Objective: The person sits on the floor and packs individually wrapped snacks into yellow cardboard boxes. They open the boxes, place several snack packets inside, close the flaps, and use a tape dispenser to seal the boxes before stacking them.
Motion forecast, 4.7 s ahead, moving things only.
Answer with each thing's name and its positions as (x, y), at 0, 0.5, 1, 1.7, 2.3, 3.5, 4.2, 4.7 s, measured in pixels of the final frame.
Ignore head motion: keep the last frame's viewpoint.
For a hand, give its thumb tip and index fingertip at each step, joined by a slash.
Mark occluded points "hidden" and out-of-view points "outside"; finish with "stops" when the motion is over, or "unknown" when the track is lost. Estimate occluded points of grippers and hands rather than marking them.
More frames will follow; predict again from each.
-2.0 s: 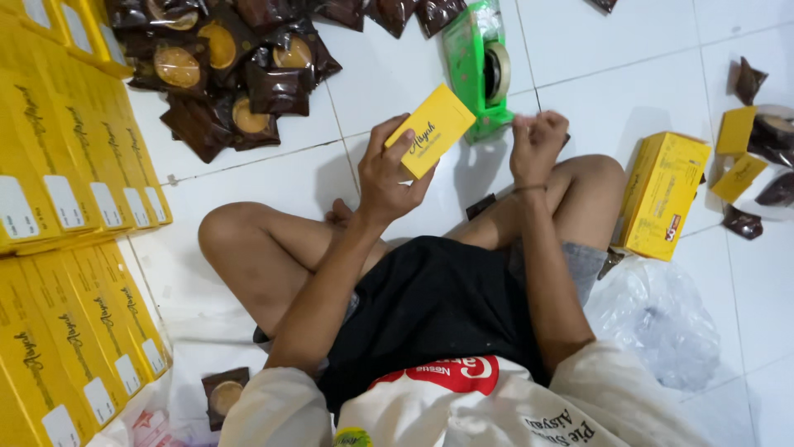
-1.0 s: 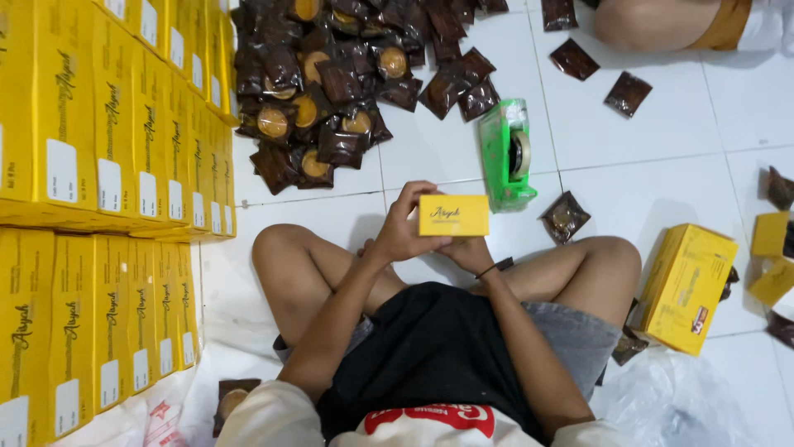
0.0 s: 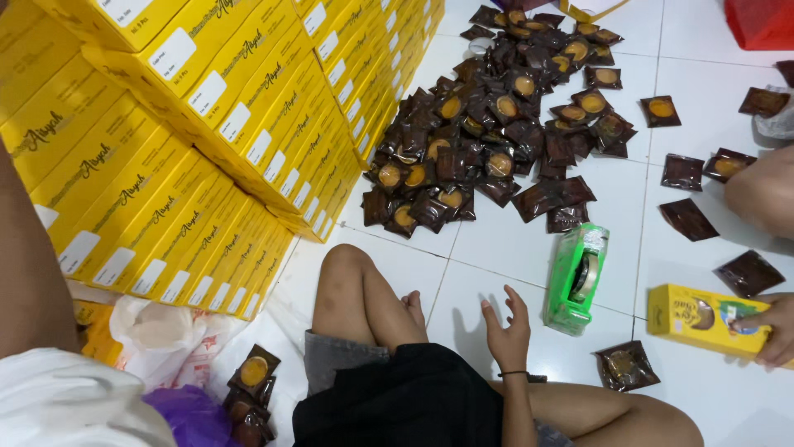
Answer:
yellow snack box: (713, 323) (713, 323) (709, 328) (471, 213) (490, 251) (475, 244) (481, 243) (477, 226)
right hand: (488, 310)/(508, 293) (564, 321)/(588, 316) (656, 317)/(729, 368) (490, 303)/(520, 268) (566, 306)/(594, 304) (585, 301)/(579, 307) (588, 304)/(588, 305) (557, 318)/(551, 315)

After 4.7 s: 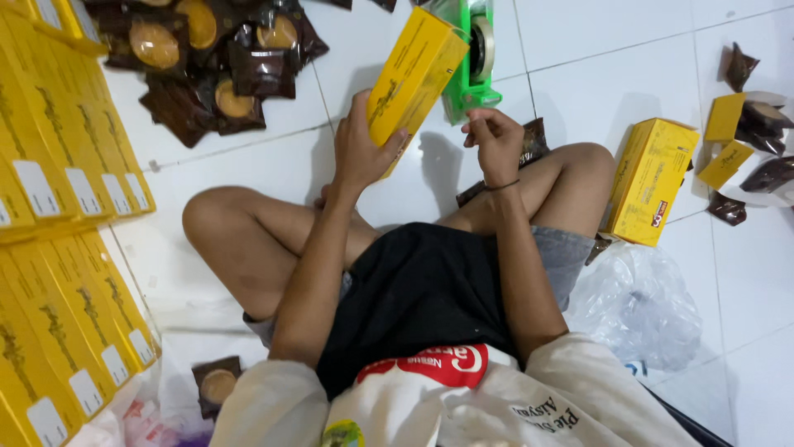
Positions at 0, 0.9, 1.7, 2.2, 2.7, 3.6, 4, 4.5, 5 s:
yellow snack box: (409, 84) (485, 86) (411, 115) (407, 132) hidden hidden hidden hidden hidden
yellow snack box: (650, 181) (650, 181) (650, 181) (650, 181) (650, 181) (650, 181) (659, 187) (600, 84) (460, 82)
left hand: (408, 140)/(381, 101) (459, 214)/(431, 145) (425, 151)/(397, 129) (401, 158)/(369, 92) (379, 125)/(373, 84) (418, 163)/(395, 135) (428, 182)/(421, 152) (443, 175)/(426, 120) (371, 113)/(348, 81)
right hand: (477, 121)/(470, 120) (513, 106)/(471, 78) (479, 130)/(534, 90) (410, 162)/(424, 90) unknown

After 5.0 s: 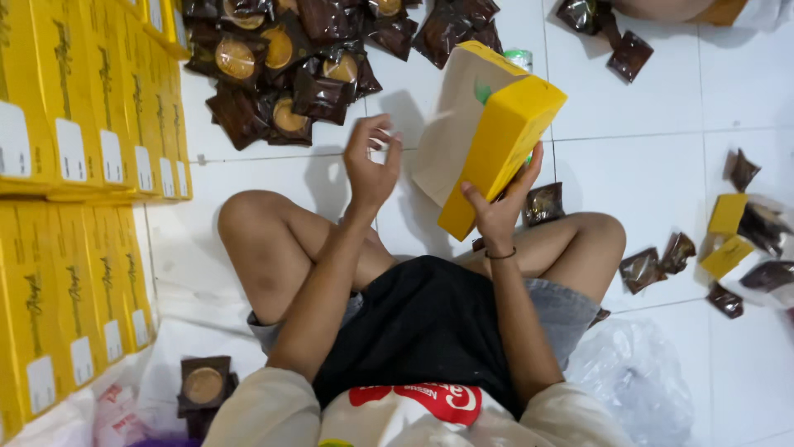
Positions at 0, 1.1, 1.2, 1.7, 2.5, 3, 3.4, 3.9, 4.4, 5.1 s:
yellow snack box: (490, 139) (376, 163) (376, 163) (376, 163) (376, 163) (433, 185) (428, 184) (434, 176) (427, 176) (435, 176)
bunch of brown snack packets: hidden hidden hidden (315, 106) (351, 123) (396, 226) (422, 214) (478, 185) (468, 182) (468, 182)
left hand: (408, 152)/(394, 123) (303, 116)/(302, 109) (309, 115)/(306, 109) (290, 95)/(297, 75) (328, 106)/(342, 86) (376, 175)/(360, 146) (363, 190)/(362, 149) (362, 193)/(369, 151) (355, 183)/(358, 145) (305, 118)/(305, 106)
right hand: (466, 199)/(530, 154) (314, 113)/(354, 22) (327, 105)/(352, 36) (328, 66)/(331, 70) (365, 126)/(360, 94) (398, 210)/(416, 174) (428, 202)/(453, 176) (457, 204)/(479, 186) (548, 136)/(580, 118) (316, 88)/(315, 40)

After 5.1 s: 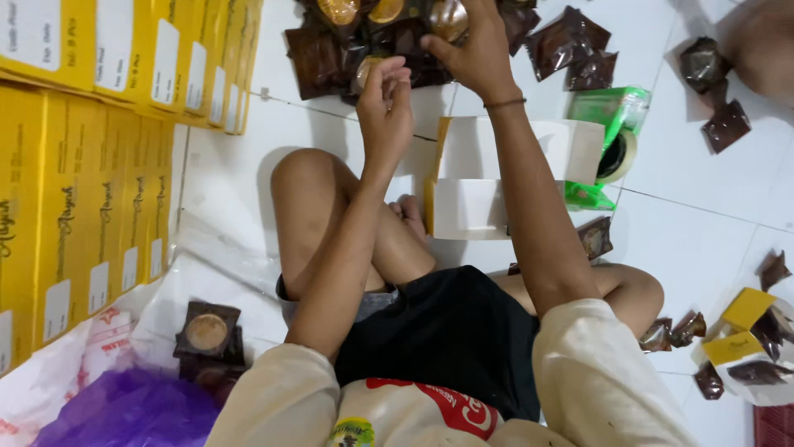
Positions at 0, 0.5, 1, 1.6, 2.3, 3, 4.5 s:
bunch of brown snack packets: hidden (354, 59) (371, 51) (386, 54) (485, 226) (501, 225) (501, 225)
left hand: (404, 86)/(407, 71) (365, 69)/(349, 57) (366, 58)/(340, 38) (362, 66)/(356, 63) (484, 280)/(466, 275) (417, 83)/(425, 95) (421, 67)/(420, 69)
right hand: (425, 54)/outside (399, 32)/(409, 4) outside (463, 31)/(453, 14) (472, 237)/(498, 210) (445, 80)/(490, 57) (434, 55)/(441, 57)

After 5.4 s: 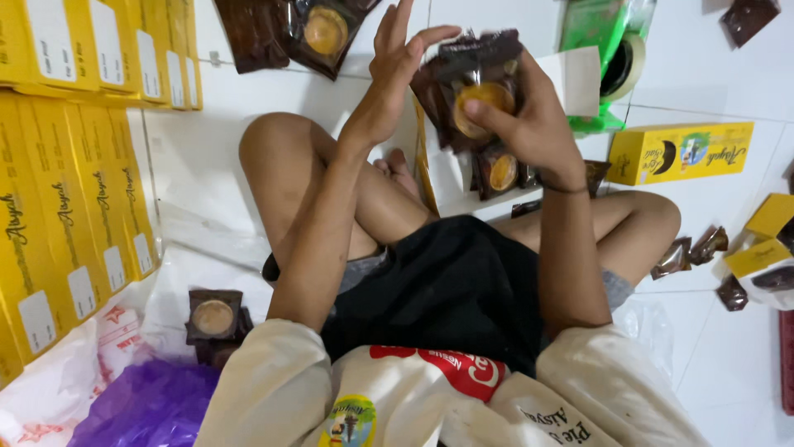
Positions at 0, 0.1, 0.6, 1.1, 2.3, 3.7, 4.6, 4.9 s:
yellow snack box: (502, 143) (502, 143) (509, 143) (494, 117) (483, 112) (500, 105) (498, 103) (495, 91)
bunch of brown snack packets: (474, 97) (512, 146) (455, 175) hidden hidden hidden hidden hidden
left hand: (415, 52)/(444, 20) (427, 55)/(450, 30) (438, 135)/(429, 92) (398, 123)/(425, 106) (494, 143)/(520, 98) (482, 153)/(504, 84) (482, 137)/(494, 81) (495, 147)/(499, 72)
right hand: (471, 106)/(491, 55) (505, 156)/(520, 123) (449, 188)/(451, 157) (552, 164)/(561, 120) (604, 108)/(594, 131) (551, 138)/(543, 141) (612, 109)/(593, 110) (546, 139)/(534, 142)

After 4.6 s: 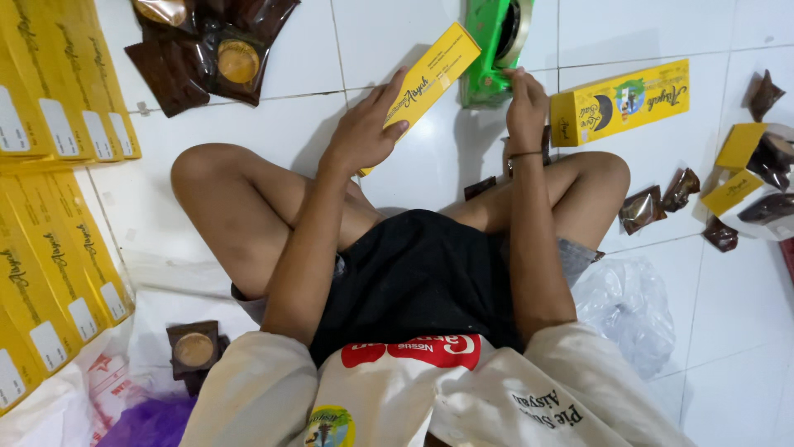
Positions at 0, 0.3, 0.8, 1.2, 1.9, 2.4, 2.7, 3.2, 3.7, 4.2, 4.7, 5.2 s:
yellow snack box: (416, 93) (411, 82) (434, 82) (456, 115) (445, 93) (455, 93) (465, 88) (441, 106) (438, 104) (438, 76) (457, 119) (454, 111)
left hand: (405, 129)/(402, 73) (424, 135)/(403, 64) (432, 118)/(416, 75) (459, 155)/(461, 141) (446, 137)/(424, 99) (455, 137)/(436, 101) (462, 148)/(443, 108) (456, 169)/(398, 85) (450, 148)/(425, 102) (438, 134)/(388, 54) (455, 151)/(436, 102) (454, 149)/(445, 104)
right hand: (525, 75)/(509, 79) (474, 117)/(467, 123) (495, 115)/(486, 137) (427, 142)/(423, 123) (527, 76)/(524, 92) (477, 118)/(491, 106) (435, 155)/(402, 163) (478, 146)/(510, 84) (469, 136)/(481, 107) (444, 149)/(483, 109) (490, 143)/(499, 126) (489, 127)/(486, 138)

